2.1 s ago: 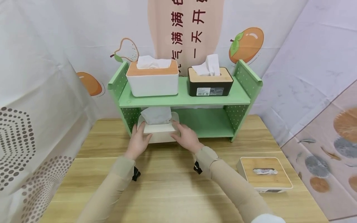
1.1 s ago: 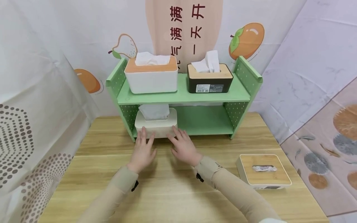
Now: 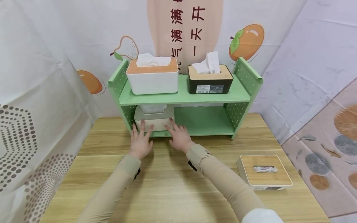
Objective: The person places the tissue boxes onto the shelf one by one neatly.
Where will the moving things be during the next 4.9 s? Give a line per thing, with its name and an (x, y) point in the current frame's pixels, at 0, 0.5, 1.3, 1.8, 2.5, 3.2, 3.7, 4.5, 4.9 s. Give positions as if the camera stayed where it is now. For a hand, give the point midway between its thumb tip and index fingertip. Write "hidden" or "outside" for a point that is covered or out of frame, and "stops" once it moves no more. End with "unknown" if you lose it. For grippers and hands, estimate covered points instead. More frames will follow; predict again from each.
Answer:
low white tissue box with bamboo lid: (265, 172) (265, 172) (265, 172) (265, 172) (265, 172) (265, 172) (263, 171) (260, 171) (255, 170)
left hand: (151, 133) (151, 133) (166, 150) (179, 153) (207, 156) (229, 160) (245, 170) (252, 180) (247, 178)

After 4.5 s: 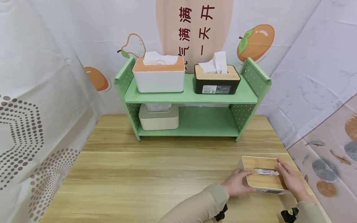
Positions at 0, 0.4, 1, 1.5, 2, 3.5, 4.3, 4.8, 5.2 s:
low white tissue box with bamboo lid: (265, 174) (260, 173) (250, 172) (240, 170) (233, 169) (219, 146) (211, 137) (210, 133) (210, 129)
left hand: (256, 183) (251, 181) (240, 179) (230, 177) (223, 176) (206, 153) (199, 141) (199, 136) (199, 131)
right hand: (281, 162) (277, 162) (265, 162) (254, 166) (244, 175) (228, 151) (219, 140) (219, 136) (219, 132)

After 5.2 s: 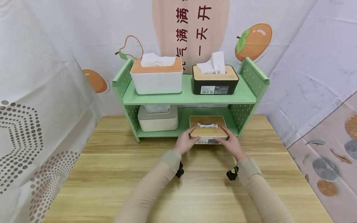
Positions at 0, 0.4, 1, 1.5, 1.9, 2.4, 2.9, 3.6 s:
low white tissue box with bamboo lid: (209, 129) (208, 129) (208, 129) (209, 129) (209, 128) (208, 124) (208, 120) (207, 118)
left hand: (198, 132) (198, 131) (198, 132) (203, 151) (203, 156) unknown
right hand: (218, 132) (218, 132) (218, 133) (218, 149) (212, 153) (210, 146) (208, 141) (208, 138)

